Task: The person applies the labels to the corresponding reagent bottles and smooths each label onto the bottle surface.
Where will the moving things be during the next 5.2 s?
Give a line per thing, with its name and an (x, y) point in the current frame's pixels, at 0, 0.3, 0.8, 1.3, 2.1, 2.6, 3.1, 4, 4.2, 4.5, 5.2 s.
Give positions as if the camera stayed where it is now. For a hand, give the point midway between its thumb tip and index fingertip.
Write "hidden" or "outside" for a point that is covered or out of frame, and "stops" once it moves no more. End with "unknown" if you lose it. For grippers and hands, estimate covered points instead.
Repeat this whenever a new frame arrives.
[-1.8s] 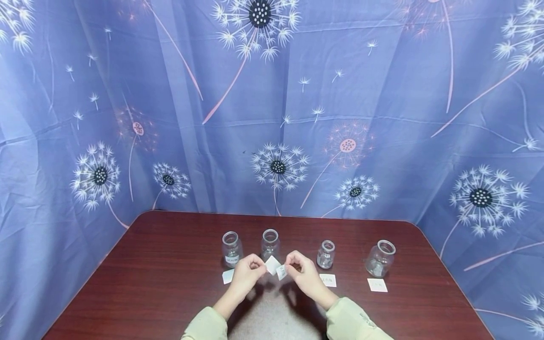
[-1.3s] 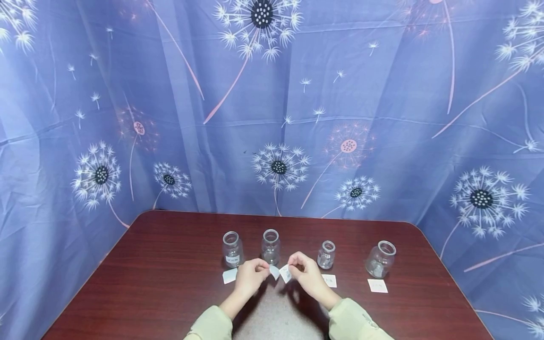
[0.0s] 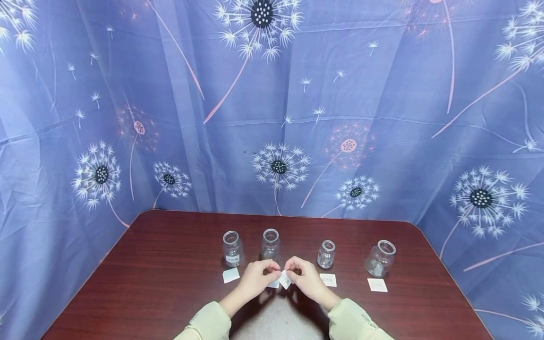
white sticker label with writing: (285, 280) (283, 277) (277, 268) (273, 261) stops
left hand: (283, 272) (280, 275) (273, 269) (269, 264) (268, 259) (267, 259) (265, 247) (269, 246) stops
right hand: (290, 273) (290, 269) (288, 270) (281, 264) (280, 260) (281, 259) (281, 249) stops

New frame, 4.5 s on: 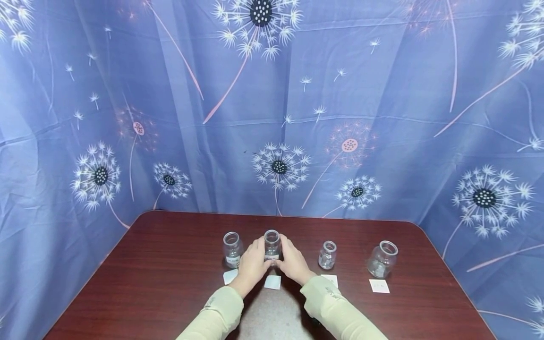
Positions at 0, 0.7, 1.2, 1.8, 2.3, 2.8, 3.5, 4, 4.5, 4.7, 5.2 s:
left hand: (272, 249) (271, 246) (270, 247) (270, 248) (271, 248) (271, 243) (300, 240) (321, 267) (329, 278) (329, 280) (329, 282)
right hand: (278, 248) (280, 247) (280, 248) (278, 250) (276, 248) (280, 249) (320, 233) (340, 259) (338, 278) (337, 280) (337, 284)

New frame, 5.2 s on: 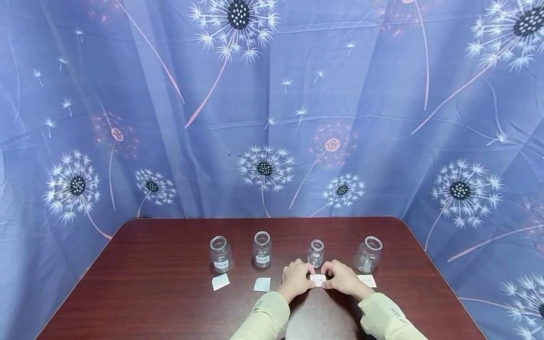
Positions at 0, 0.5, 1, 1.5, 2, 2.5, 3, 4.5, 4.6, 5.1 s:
white sticker label with writing: (318, 280) (318, 280) (322, 280) (321, 267) (319, 268) (319, 270) (319, 272) (322, 277) stops
left hand: (317, 281) (317, 280) (315, 274) (317, 267) (317, 268) (318, 271) (317, 272) (321, 275) stops
right hand: (326, 282) (327, 280) (332, 280) (330, 271) (328, 274) (327, 266) (327, 269) (328, 271) stops

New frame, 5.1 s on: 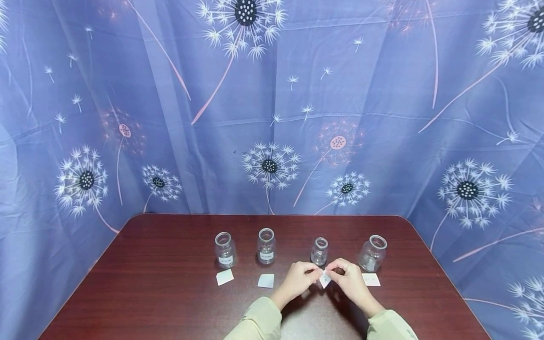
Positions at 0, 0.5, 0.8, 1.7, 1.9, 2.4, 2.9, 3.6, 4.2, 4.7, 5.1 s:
white sticker label with writing: (325, 279) (325, 280) (324, 278) (323, 282) (323, 282) (323, 282) (323, 284) (324, 282) (322, 276) (329, 274) (333, 272)
right hand: (330, 272) (329, 273) (328, 275) (325, 273) (325, 274) (325, 274) (326, 277) (327, 277) (330, 274) (335, 270) (341, 267)

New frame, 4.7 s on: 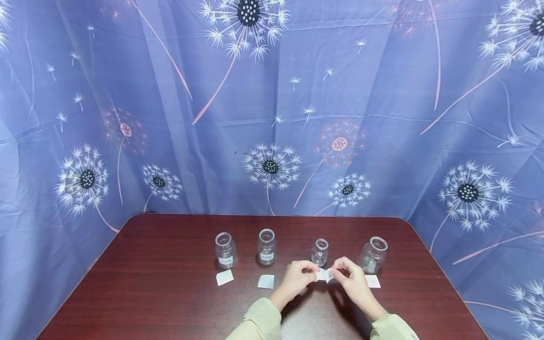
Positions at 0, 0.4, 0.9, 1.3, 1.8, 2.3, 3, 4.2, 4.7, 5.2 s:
white sticker label with writing: (329, 275) (334, 273) (333, 275) (331, 276) (327, 278) (322, 266) (323, 268) (320, 261) stops
left hand: (321, 275) (324, 278) (319, 279) (321, 267) (327, 273) (319, 264) (320, 269) (317, 262) (315, 258) (320, 254)
right hand: (336, 271) (341, 268) (340, 270) (337, 272) (332, 274) (332, 267) (332, 268) (331, 263) (332, 259) (325, 253)

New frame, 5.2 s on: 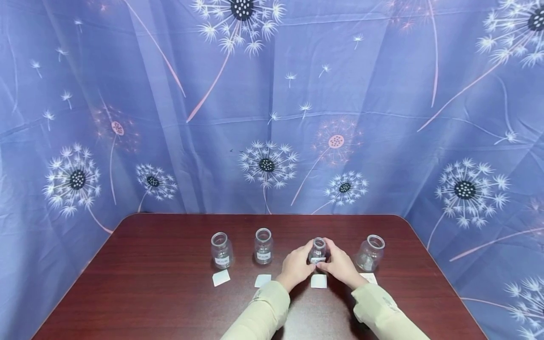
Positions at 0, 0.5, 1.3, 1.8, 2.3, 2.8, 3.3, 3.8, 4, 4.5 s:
left hand: (318, 253) (317, 254) (319, 254) (318, 253) (318, 253) (319, 254) (317, 251) (315, 249) (315, 244) (336, 240)
right hand: (322, 251) (320, 251) (323, 254) (325, 254) (325, 254) (321, 256) (320, 252) (321, 249) (328, 244) (356, 235)

